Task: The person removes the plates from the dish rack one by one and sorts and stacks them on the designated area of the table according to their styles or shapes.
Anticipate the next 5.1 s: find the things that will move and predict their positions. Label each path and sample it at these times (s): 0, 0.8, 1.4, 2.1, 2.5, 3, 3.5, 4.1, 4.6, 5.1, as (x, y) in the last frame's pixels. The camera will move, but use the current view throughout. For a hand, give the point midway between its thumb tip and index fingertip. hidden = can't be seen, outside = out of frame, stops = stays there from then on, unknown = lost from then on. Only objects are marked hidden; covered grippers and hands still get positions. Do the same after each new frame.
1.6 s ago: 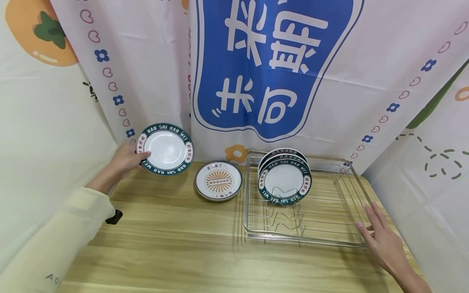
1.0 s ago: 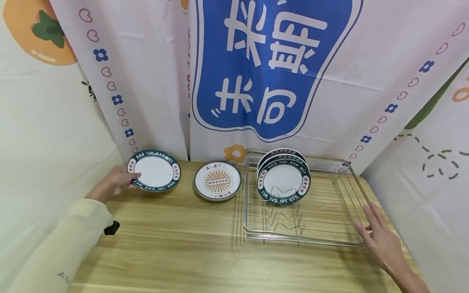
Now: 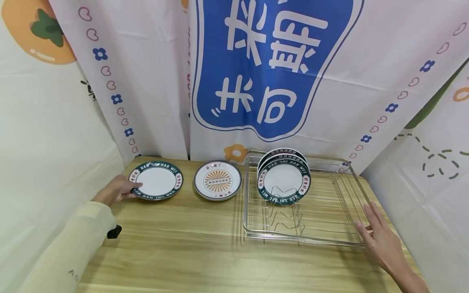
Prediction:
left hand: (132, 186) (134, 191) (121, 179) (158, 156) (199, 159) (243, 163) (262, 164) (267, 168) (264, 173) (265, 173)

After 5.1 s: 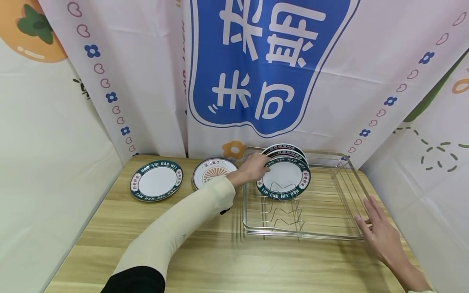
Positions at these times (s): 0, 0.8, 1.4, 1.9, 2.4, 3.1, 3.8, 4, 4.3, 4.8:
green-rimmed plate with white lettering: (284, 177) (277, 166) (265, 154) (228, 148) (189, 146) (158, 155) (148, 171) (149, 174) (150, 176) (152, 180)
left hand: (264, 170) (255, 161) (240, 151) (202, 146) (167, 144) (134, 160) (125, 178) (126, 181) (126, 184) (128, 192)

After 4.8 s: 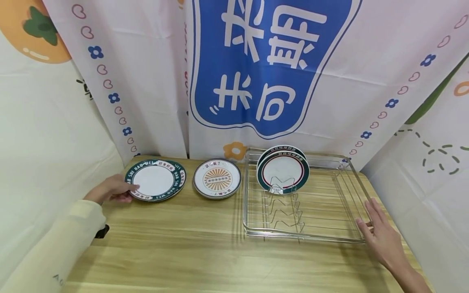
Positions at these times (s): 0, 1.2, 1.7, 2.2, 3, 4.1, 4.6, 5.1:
left hand: (130, 191) (134, 195) (130, 187) (157, 156) (246, 151) (267, 156) (266, 163) (264, 164)

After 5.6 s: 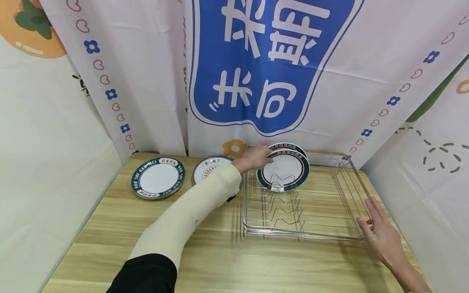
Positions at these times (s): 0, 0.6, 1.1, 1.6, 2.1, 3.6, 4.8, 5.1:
green-rimmed plate with red ring: (283, 170) (278, 158) (270, 146) (243, 149) (214, 162) (188, 220) (188, 230) (187, 231)
left hand: (265, 162) (259, 151) (245, 143) (218, 148) (188, 160) (166, 212) (161, 228) (159, 231)

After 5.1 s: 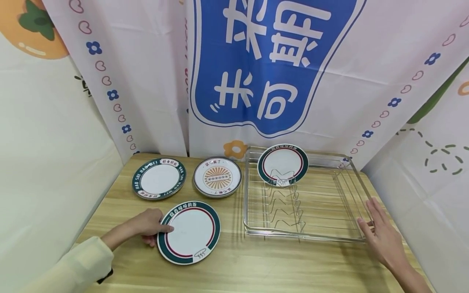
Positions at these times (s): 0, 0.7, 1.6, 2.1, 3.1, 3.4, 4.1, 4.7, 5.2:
green-rimmed plate with red ring: (283, 164) (283, 164) (283, 164) (283, 164) (283, 165) (283, 165) (274, 151) (265, 141) (238, 147)
left hand: (160, 231) (176, 189) (247, 144) (263, 145) (269, 155) (267, 157) (256, 145) (243, 135) (212, 143)

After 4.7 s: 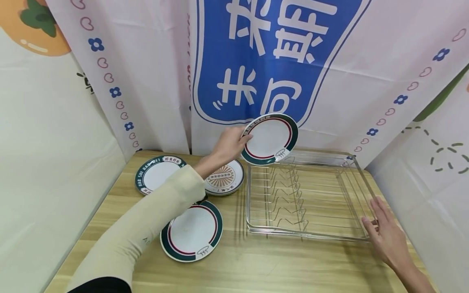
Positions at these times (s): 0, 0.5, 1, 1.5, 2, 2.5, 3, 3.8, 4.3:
green-rimmed plate with red ring: (268, 139) (240, 145) (211, 167) (191, 193) (186, 219) (185, 225) (185, 227) (191, 229) (192, 231)
left hand: (246, 133) (215, 141) (184, 163) (168, 187) (164, 208) (164, 214) (163, 220) (164, 228) (164, 232)

